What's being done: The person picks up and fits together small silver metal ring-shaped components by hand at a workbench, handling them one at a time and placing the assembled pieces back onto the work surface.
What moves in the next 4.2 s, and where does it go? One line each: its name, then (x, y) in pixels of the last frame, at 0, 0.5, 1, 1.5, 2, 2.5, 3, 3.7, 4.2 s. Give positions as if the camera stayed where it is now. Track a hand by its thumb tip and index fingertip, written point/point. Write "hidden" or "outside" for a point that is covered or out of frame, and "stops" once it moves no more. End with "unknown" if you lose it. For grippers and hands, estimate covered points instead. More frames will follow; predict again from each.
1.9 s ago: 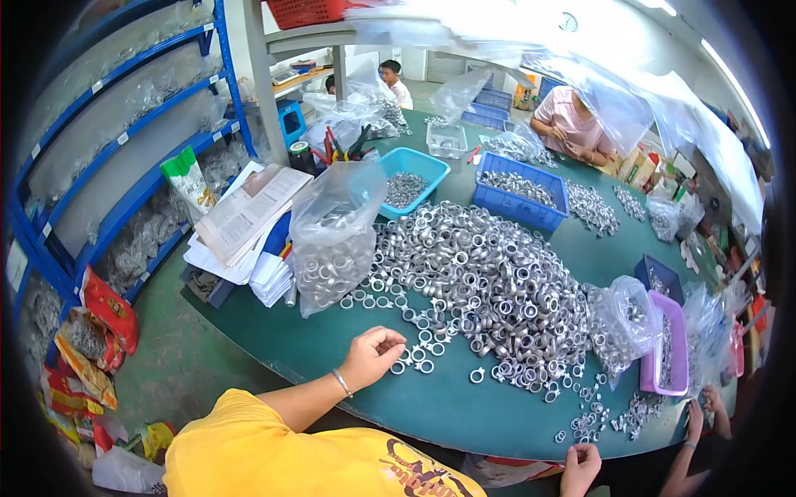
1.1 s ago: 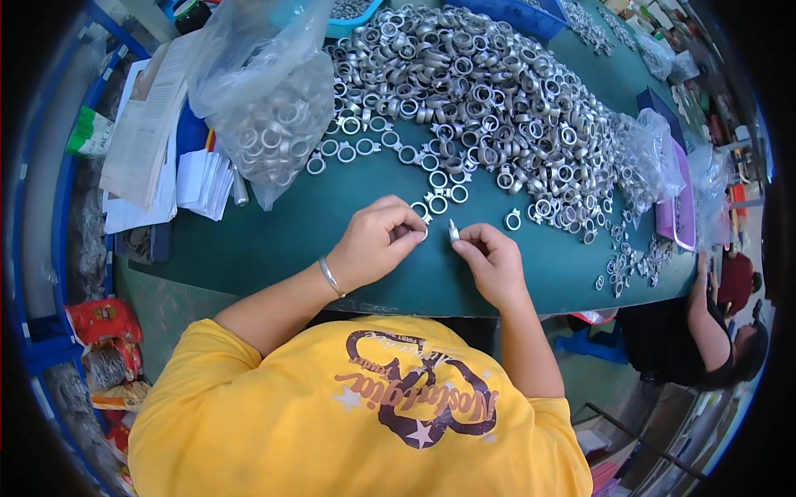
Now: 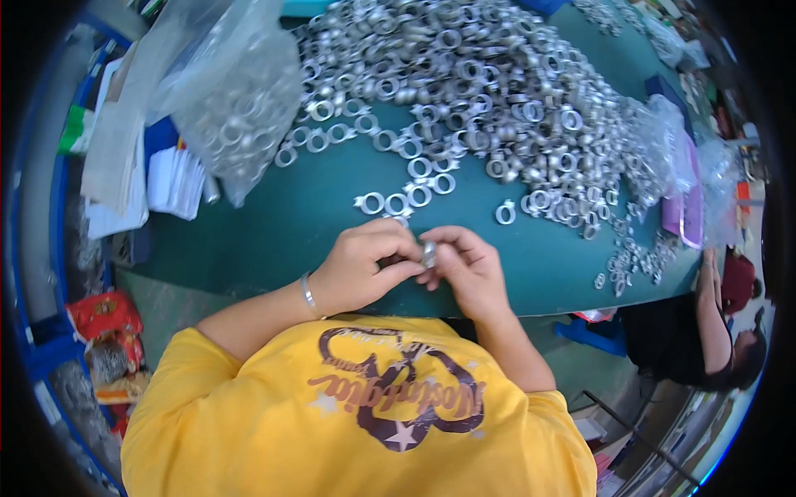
silver metal ring: (429, 255) (705, 181) hidden hidden hidden hidden hidden hidden hidden
silver metal ring: (505, 214) (505, 214) (492, 214) (432, 240) (434, 254) (442, 251) (416, 251) (381, 250) (378, 248)
silver metal ring: (443, 184) (443, 184) (443, 184) (443, 184) (443, 184) (443, 184) (449, 190) (426, 239) (437, 239)
left hand: (414, 265)/(414, 258) (389, 238)/(388, 230) (400, 243)/(404, 237) (425, 254)/(425, 247) (422, 268)/(422, 259) (417, 254)/(424, 250) (406, 242)/(411, 242) (416, 256)/(414, 246) (414, 248)/(414, 247)
right hand: (435, 248)/(422, 237) (700, 168)/(713, 164) (492, 227)/(498, 221) (439, 254)/(441, 249) (452, 240)/(436, 233) (451, 268)/(460, 237) (460, 200)/(456, 192) (444, 238)/(439, 230) (443, 255)/(454, 219)

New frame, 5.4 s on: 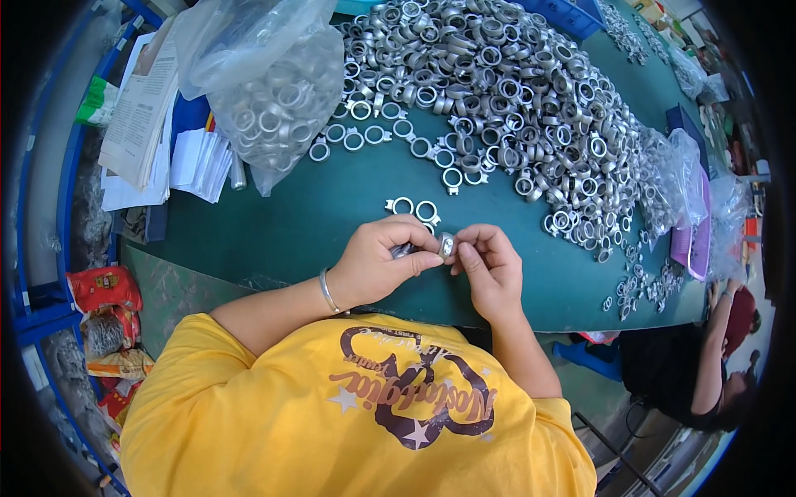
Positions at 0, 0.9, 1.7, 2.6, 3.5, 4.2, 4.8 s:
silver metal ring: (446, 247) (384, 264) hidden hidden hidden hidden hidden
silver metal ring: (425, 211) (429, 211) (437, 242) (452, 242) hidden hidden hidden
silver metal ring: (427, 230) (427, 230) (427, 230) (427, 230) (421, 233) (430, 246) (439, 252)
left hand: (436, 256)/(435, 250) (409, 237)/(405, 240) (430, 249)/(430, 254) (425, 259)/(428, 254) outside (419, 260)/(419, 252) (416, 255)/(421, 246)
right hand: (460, 247)/(457, 235) (458, 224)/(439, 210) (433, 263)/(444, 250) (457, 254)/(465, 224) (437, 245)/(435, 236) (440, 254)/(444, 247) (442, 268)/(458, 230)

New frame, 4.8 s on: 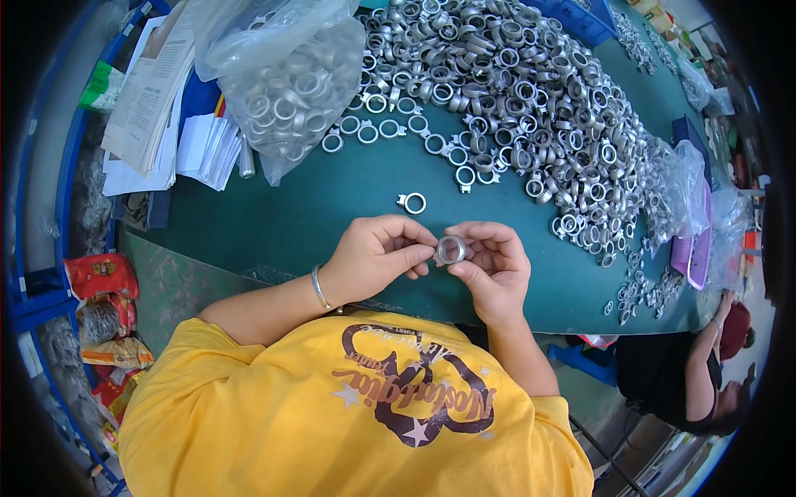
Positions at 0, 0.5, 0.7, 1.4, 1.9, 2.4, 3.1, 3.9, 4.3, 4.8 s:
silver metal ring: (450, 250) (365, 236) (366, 220) (392, 244) (389, 241) hidden hidden hidden hidden hidden
silver metal ring: (414, 204) (413, 203) (419, 214) (431, 240) (444, 238) (394, 252) (395, 233) (400, 243) (403, 245) (401, 260)
silver metal ring: (465, 175) (465, 175) (465, 175) (465, 175) (465, 175) (465, 175) (444, 231) (445, 242) (445, 245) (431, 254)
left hand: (428, 252)/(433, 243) (380, 207)/(386, 214) (391, 219)/(395, 219) (419, 253)/(418, 246) (418, 249)/(417, 240) (410, 225)/(423, 231) (428, 237)/(431, 228) (431, 252)/(432, 248) (436, 251)/(436, 248) (419, 217)/(435, 238)
right hand: (454, 265)/(471, 228) (431, 216)/(423, 204) (427, 227)/(430, 218) (456, 224)/(438, 221) (451, 251)/(456, 223) (462, 222)/(460, 207) (448, 237)/(454, 227) (470, 226)/(449, 219) (459, 234)/(440, 231) (444, 269)/(450, 250)

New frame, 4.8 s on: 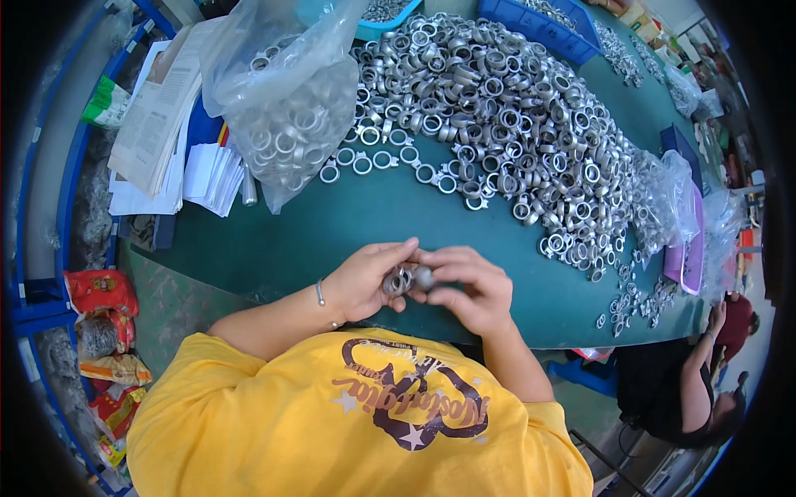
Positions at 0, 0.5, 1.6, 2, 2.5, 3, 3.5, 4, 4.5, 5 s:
silver metal ring: (423, 277) (391, 257) (392, 263) hidden hidden hidden hidden hidden hidden hidden
silver metal ring: hidden (458, 209) (447, 257) (394, 255) hidden hidden hidden hidden hidden hidden
silver metal ring: (474, 203) (474, 203) (474, 203) (472, 200) (449, 235) (445, 252) (447, 263) (405, 269) (394, 228) (397, 244)
silver metal ring: (446, 184) (446, 184) (446, 184) (446, 184) (446, 184) (446, 184) (446, 184) (446, 184) (436, 213) (435, 235)
left hand: (412, 242)/(427, 262) (422, 259)/(422, 260) (421, 252)/(429, 254) (405, 227)/(415, 219) (277, 29)/(277, 15) (436, 262)/(436, 256) (435, 269)/(435, 262) (423, 234)/(434, 253) (423, 230)/(426, 229) (428, 249)/(428, 245)
right hand: (435, 291)/(441, 273) (465, 222)/(468, 218) (449, 270)/(461, 252) (472, 224)/(476, 211) (457, 246)/(457, 238) (442, 269)/(452, 259) (454, 264)/(452, 245) (448, 258)/(449, 248) (447, 228)/(449, 224) (461, 234)/(452, 224)

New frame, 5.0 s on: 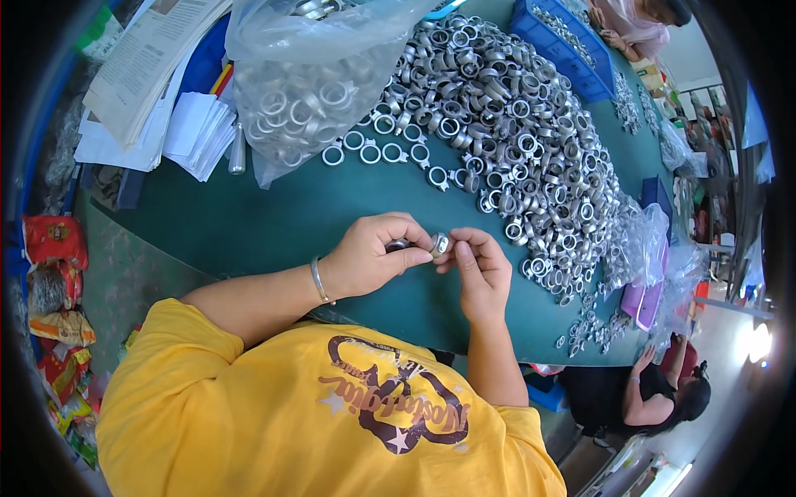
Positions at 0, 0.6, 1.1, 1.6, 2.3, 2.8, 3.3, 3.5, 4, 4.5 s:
silver metal ring: (440, 245) (444, 251) (417, 244) (389, 237) (393, 240) (391, 242) (387, 246) hidden hidden hidden
silver metal ring: (438, 176) (438, 176) (442, 182) (434, 231) (434, 238) (433, 239) (407, 232) (385, 249) (392, 227) (392, 248)
left hand: (425, 255)/(425, 251) (424, 249)/(426, 247) (415, 226)/(414, 226) (421, 246)/(424, 237) (423, 253)/(418, 240) (420, 251)/(423, 236) (402, 213)/(420, 219) (403, 214)/(407, 221) (413, 228)/(418, 234) (408, 226)/(419, 235)
right hand: (458, 245)/(451, 233) (447, 267)/(460, 242) (449, 197)/(448, 187) (434, 241)/(443, 223) (444, 242)/(454, 228) (437, 244)/(435, 230) (439, 238)/(444, 231) (474, 196)/(479, 189) (418, 249)/(432, 242) (420, 253)/(453, 235)

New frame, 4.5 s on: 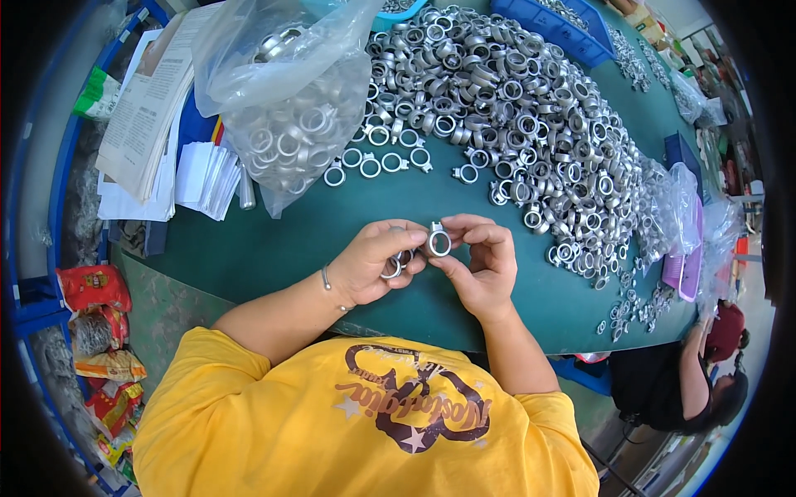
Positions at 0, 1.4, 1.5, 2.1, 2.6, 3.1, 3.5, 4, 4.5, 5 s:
silver metal ring: (400, 258) (396, 248) (396, 245) (395, 244) (390, 242) (396, 244) (389, 227) (393, 233) (402, 254) (408, 265)
silver metal ring: (439, 242) (440, 239) (440, 238) (442, 239) (440, 240) (689, 225) hidden hidden hidden hidden
silver metal ring: (468, 174) (468, 174) (468, 174) (468, 174) (468, 174) (468, 174) (468, 174) (437, 224) (446, 245) (450, 258)
left hand: (416, 233)/(431, 240) (428, 253)/(426, 242) (426, 250)/(425, 241) (423, 244)/(426, 241) (418, 239)/(426, 238) (414, 239)/(419, 237) (412, 228)/(417, 226) (421, 231)/(425, 228) (436, 260)/(432, 250) (437, 269)/(438, 257)
right hand: (434, 257)/(464, 235) (436, 255)/(446, 224) (434, 254)/(444, 225) (435, 254)/(449, 225) (437, 251)/(451, 225) (678, 219)/(684, 219) (585, 193)/(583, 182) (442, 238)/(446, 230) (459, 244)/(454, 235) (458, 249)/(448, 240)

